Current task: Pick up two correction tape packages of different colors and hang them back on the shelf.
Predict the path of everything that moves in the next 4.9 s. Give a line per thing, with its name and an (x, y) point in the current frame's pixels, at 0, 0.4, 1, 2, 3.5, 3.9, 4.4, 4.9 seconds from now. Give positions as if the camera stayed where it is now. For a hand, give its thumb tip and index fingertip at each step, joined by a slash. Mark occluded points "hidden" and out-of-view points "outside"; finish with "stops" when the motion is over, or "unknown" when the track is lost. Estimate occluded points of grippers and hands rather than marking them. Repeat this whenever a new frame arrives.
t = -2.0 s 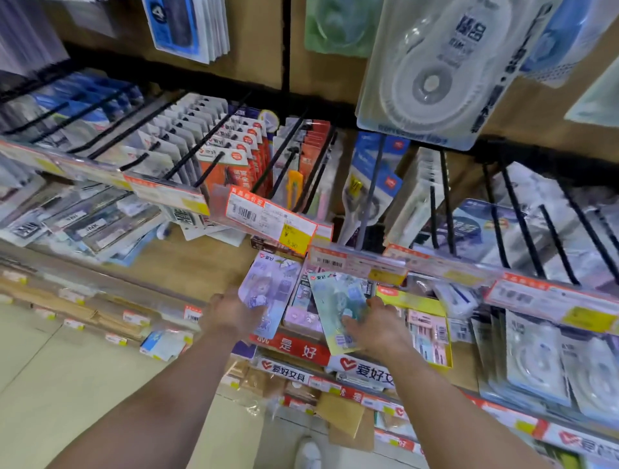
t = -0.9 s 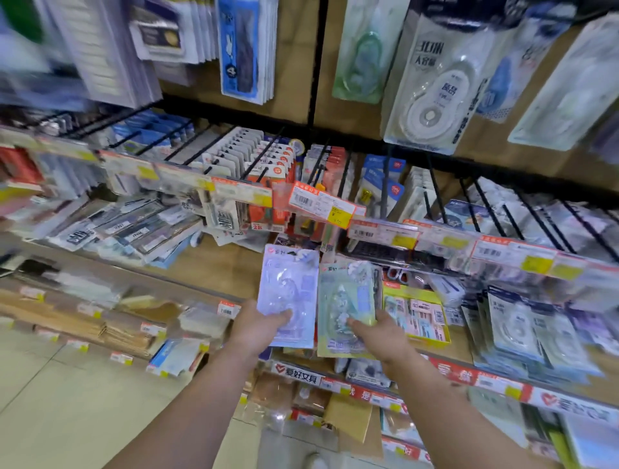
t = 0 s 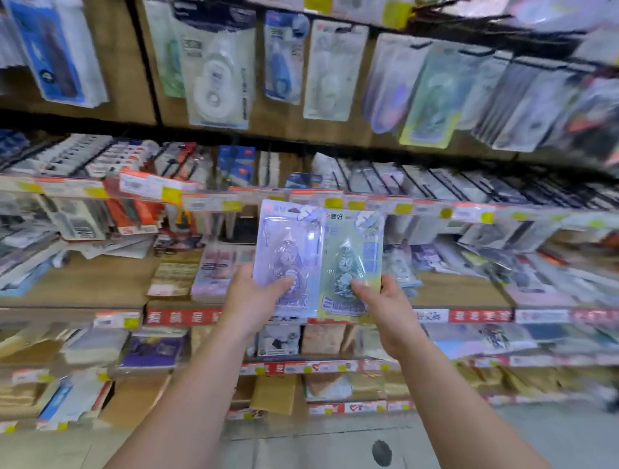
purple correction tape package: (288, 259) (434, 234) (435, 174) (430, 104) (417, 104) (419, 106) (460, 107) (491, 104)
green correction tape package: (351, 264) (503, 240) (497, 182) (488, 108) (453, 97) (449, 98) (493, 89) hidden
left hand: (289, 276)/(274, 265) (425, 249)/(397, 235) (428, 192)/(398, 177) (423, 130)/(393, 115) (411, 132)/(382, 116) (411, 133)/(384, 116) (447, 137)/(425, 118) (476, 132)/(453, 113)
right hand: (351, 280)/(355, 271) (491, 256)/(493, 245) (483, 200)/(483, 188) (488, 122)/(478, 122) (456, 119)/(444, 143) (453, 115)/(439, 145) (469, 141)/(467, 145) (487, 137)/(485, 142)

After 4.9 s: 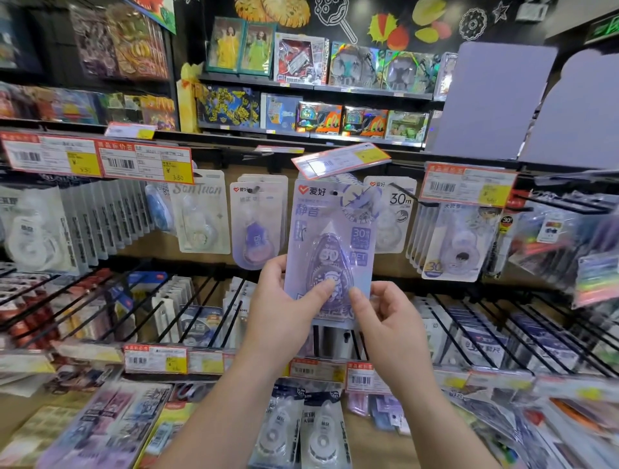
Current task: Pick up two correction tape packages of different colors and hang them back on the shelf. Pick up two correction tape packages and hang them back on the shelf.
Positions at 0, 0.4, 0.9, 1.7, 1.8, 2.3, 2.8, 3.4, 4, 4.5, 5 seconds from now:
purple correction tape package: (331, 253) (329, 253) (329, 246) (328, 237) (327, 235) (329, 232) (329, 232) (329, 232) (329, 232) (329, 232) hidden
white correction tape package, navy header: (324, 433) (324, 433) (324, 433) (324, 433) (324, 433) (324, 433) (324, 433) (324, 433) (324, 440) (294, 443) outside
white correction tape package, navy header: (277, 428) (277, 428) (277, 428) (277, 428) (277, 428) (277, 428) (277, 428) (277, 428) (274, 432) (246, 449) outside
left hand: (333, 282)/(307, 257) (330, 280)/(307, 258) (322, 283)/(311, 282) (323, 274)/(297, 274) (323, 273)/(296, 274) (317, 296)/(291, 281) (257, 381)/(256, 361) (270, 429)/(253, 412) (277, 428)/(249, 423) (246, 456)/(233, 455) outside
right hand: (350, 287)/(349, 294) (349, 286)/(348, 295) (342, 290)/(354, 305) (339, 276)/(351, 290) (338, 276)/(348, 289) (341, 292)/(354, 293) (322, 381)/(332, 384) (326, 436)/(346, 431) (324, 434)/(347, 437) (292, 437)/(313, 426) outside

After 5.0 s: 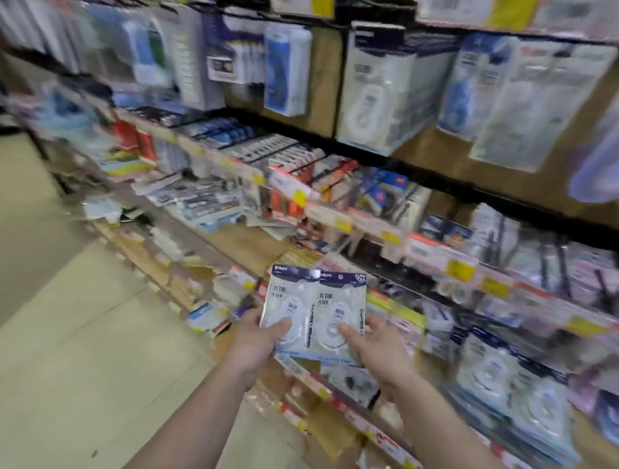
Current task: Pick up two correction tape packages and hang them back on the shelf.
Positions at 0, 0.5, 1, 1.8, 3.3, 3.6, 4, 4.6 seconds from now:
white correction tape package, navy header: (338, 317) (184, 198) (214, 108) (245, 54) (262, 56) (284, 61) (312, 63) (327, 64)
white correction tape package, navy header: (288, 309) (134, 197) (172, 106) (209, 60) (202, 70) (205, 71) (209, 74) (207, 77)
left hand: (291, 323)/(286, 316) (141, 211)/(136, 204) (177, 121)/(169, 111) (211, 82)/(210, 72) (197, 85)/(208, 81) (201, 88)/(210, 82) (205, 89)/(214, 82) (204, 92)/(211, 86)
right hand: (337, 321)/(349, 319) (192, 212)/(202, 204) (226, 121)/(229, 113) (256, 78)/(262, 64) (276, 83)/(283, 114) (294, 80)/(301, 110) (316, 78)/(333, 97) (335, 82)/(347, 97)

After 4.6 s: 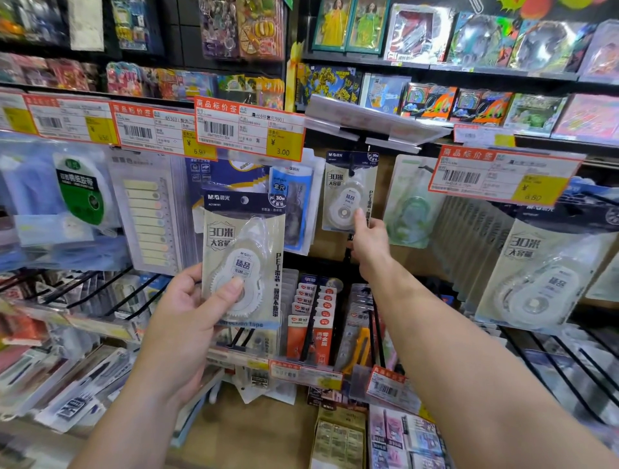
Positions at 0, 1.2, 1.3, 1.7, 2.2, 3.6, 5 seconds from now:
white correction tape package, navy header: (348, 191) (354, 161) (354, 161) (354, 161) hidden hidden hidden
white correction tape package, navy header: (243, 259) (333, 250) (338, 241) (344, 238) (342, 225) (347, 196) (343, 197)
left hand: (239, 285)/(233, 261) (318, 283)/(311, 257) (326, 274)/(317, 247) (333, 264)/(323, 239) (322, 273)/(299, 236) (331, 252)/(314, 210) (332, 288)/(305, 272)
right hand: (359, 209)/(363, 218) (338, 298)/(343, 305) (345, 289)/(349, 296) (352, 282)/(353, 288) (348, 265)/(355, 264) (352, 226)/(359, 224) (349, 258)/(360, 250)

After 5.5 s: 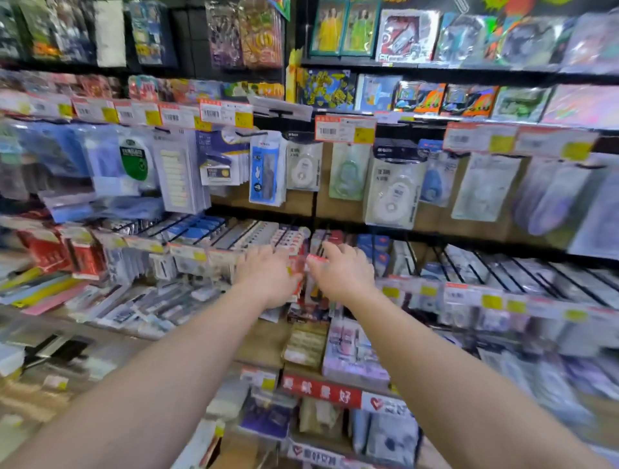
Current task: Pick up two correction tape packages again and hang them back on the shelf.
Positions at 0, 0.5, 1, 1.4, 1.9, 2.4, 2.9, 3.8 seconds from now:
white correction tape package, navy header: hidden hidden (547, 381) (547, 381) (547, 386) (549, 389) (435, 373) (236, 295)
white correction tape package, navy header: hidden hidden (505, 370) (505, 370) (501, 373) (493, 378) (398, 377) (179, 311)
left hand: (302, 270)/(284, 251) (440, 354)/(414, 331) (522, 386)/(488, 359) (529, 376)/(497, 360) (525, 380)/(475, 373) (502, 386)/(485, 383) (402, 389)/(399, 390) (179, 326)/(168, 320)
right hand: (309, 255)/(325, 241) (456, 352)/(476, 333) (587, 405)/(606, 398) (572, 383)/(583, 379) (560, 384)/(572, 386) (559, 392)/(570, 396) (447, 380)/(450, 375) (242, 308)/(247, 304)

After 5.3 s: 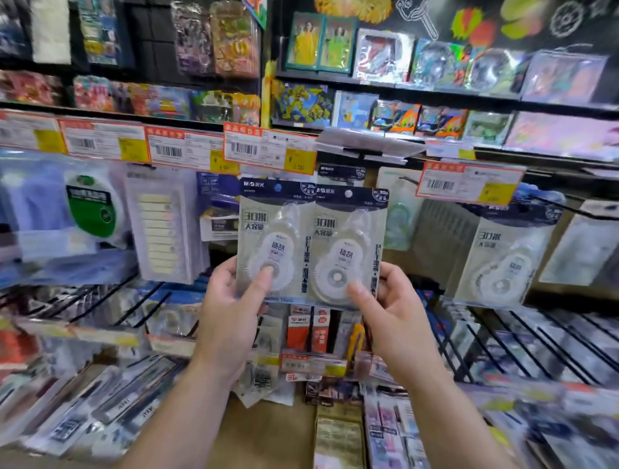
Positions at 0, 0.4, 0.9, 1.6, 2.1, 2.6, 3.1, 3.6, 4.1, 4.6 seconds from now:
white correction tape package, navy header: (346, 247) (343, 238) (345, 233) (342, 216) (341, 203) (339, 200) (345, 172) stops
white correction tape package, navy header: (275, 241) (276, 241) (269, 244) (265, 241) (266, 246) (265, 248) (273, 248) (315, 243) (343, 238) (342, 231)
left hand: (269, 268)/(261, 254) (270, 265)/(260, 252) (264, 270)/(255, 255) (261, 269)/(254, 254) (261, 272)/(253, 257) (262, 274)/(253, 259) (268, 276)/(263, 262) (308, 274)/(297, 254) (332, 267)/(324, 246) (321, 283)/(303, 248)
right hand: (350, 280)/(352, 266) (355, 268)/(358, 256) (353, 265)/(356, 254) (354, 246)/(353, 267) (353, 229)/(349, 241) (350, 225)/(346, 237) (355, 244)/(352, 254) (322, 285)/(322, 283) (352, 275)/(343, 271) (349, 269)/(347, 266)

